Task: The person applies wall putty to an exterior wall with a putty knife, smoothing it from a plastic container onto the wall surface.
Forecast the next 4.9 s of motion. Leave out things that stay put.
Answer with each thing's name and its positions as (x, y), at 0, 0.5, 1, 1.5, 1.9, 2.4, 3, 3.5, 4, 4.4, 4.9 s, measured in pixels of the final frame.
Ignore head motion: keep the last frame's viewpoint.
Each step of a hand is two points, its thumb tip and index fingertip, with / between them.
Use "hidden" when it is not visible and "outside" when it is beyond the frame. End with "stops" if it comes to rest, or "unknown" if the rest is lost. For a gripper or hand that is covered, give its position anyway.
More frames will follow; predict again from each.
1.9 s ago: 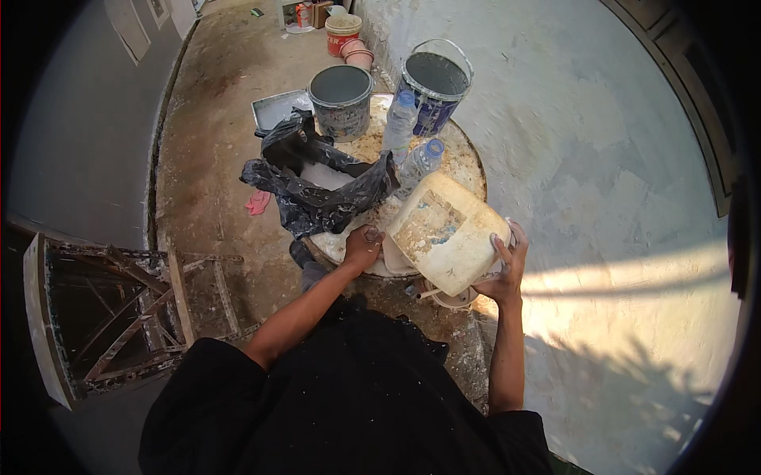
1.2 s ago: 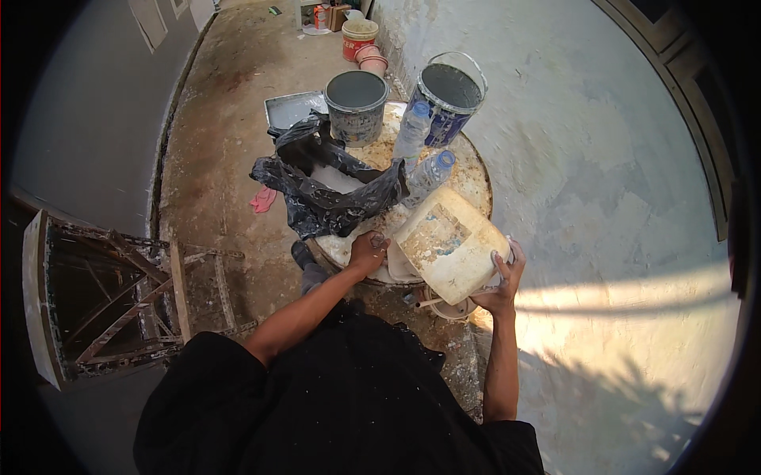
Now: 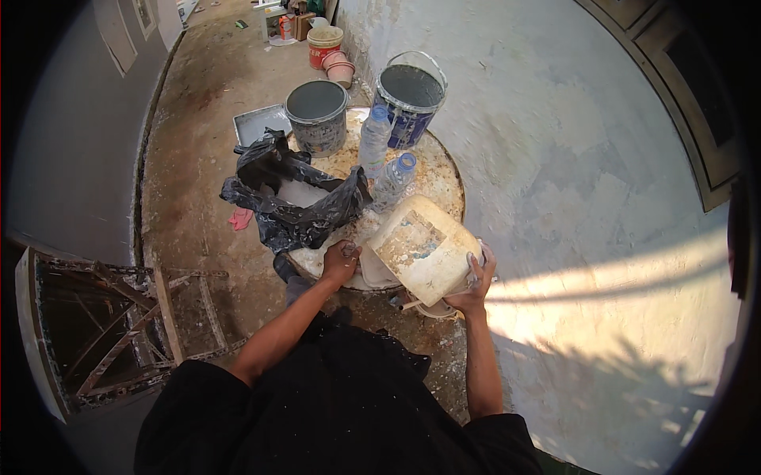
cream plastic tub: (426, 249) (424, 255) (422, 252) (421, 251) (422, 252) (423, 251) (447, 240) (456, 240) (453, 200) (445, 190) (451, 188)
right hand: (432, 286)/(468, 253) (434, 286)/(462, 255) (432, 283)/(468, 255) (431, 284)/(467, 256) (431, 284)/(471, 254) (432, 283)/(472, 254) (447, 276)/(496, 248) (463, 269)/(506, 247) (465, 225)/(459, 221) (456, 212)/(452, 214) (406, 207)/(436, 192)

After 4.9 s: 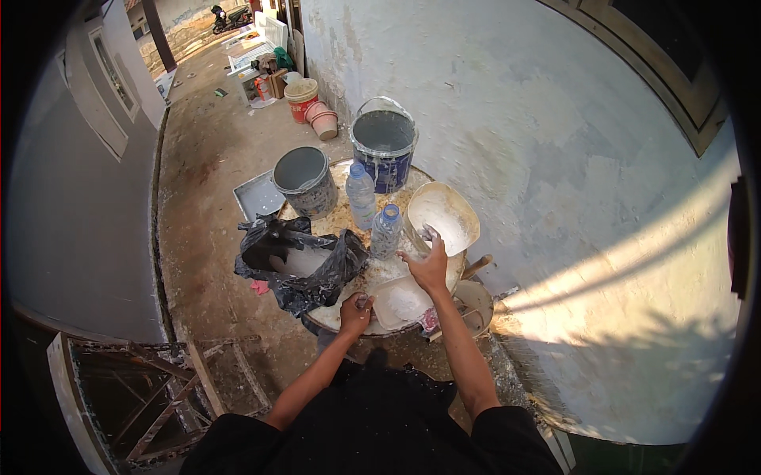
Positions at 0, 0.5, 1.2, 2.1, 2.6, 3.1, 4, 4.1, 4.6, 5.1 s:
clear plastic water bottle: (385, 230) (396, 234) (453, 324) (443, 344) (452, 344) (453, 346) (451, 349) (451, 349) (450, 346) (445, 287)
right hand: (404, 250)/(429, 229) (386, 238)/(404, 222) (443, 330)/(457, 297) (436, 350)/(447, 317) (444, 349)/(456, 322) (445, 351)/(458, 326) (443, 352)/(456, 325) (444, 352)/(457, 327) (442, 350)/(455, 323) (432, 290)/(454, 261)

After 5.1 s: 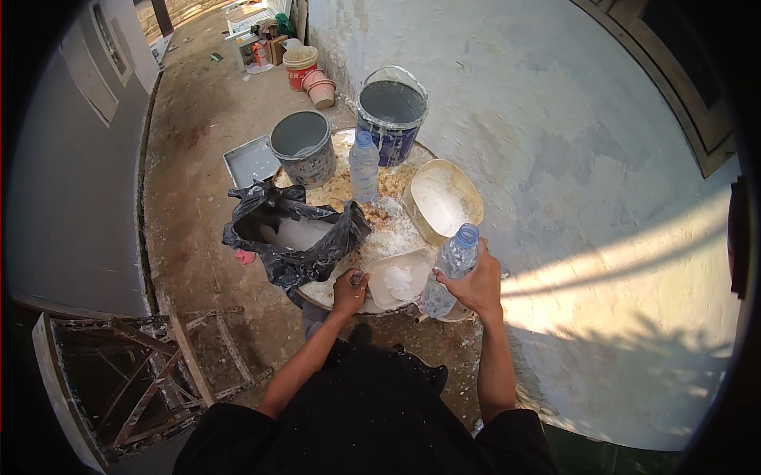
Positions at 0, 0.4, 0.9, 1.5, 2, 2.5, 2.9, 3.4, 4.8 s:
clear plastic water bottle: (451, 271) (397, 200) (389, 209) stops
red plaster-stained putty knife: (429, 299) (429, 299) (429, 299) (429, 299) (431, 298) (427, 298) (437, 291) (419, 278) (407, 286)
right hand: (437, 273)/(462, 244) (387, 202)/(411, 181) (381, 214)/(401, 191) (453, 301)/(460, 304) (426, 302)/(416, 302) (418, 298)/(411, 302) (430, 295)/(431, 295) (437, 284)/(435, 282) (421, 292)/(412, 285)

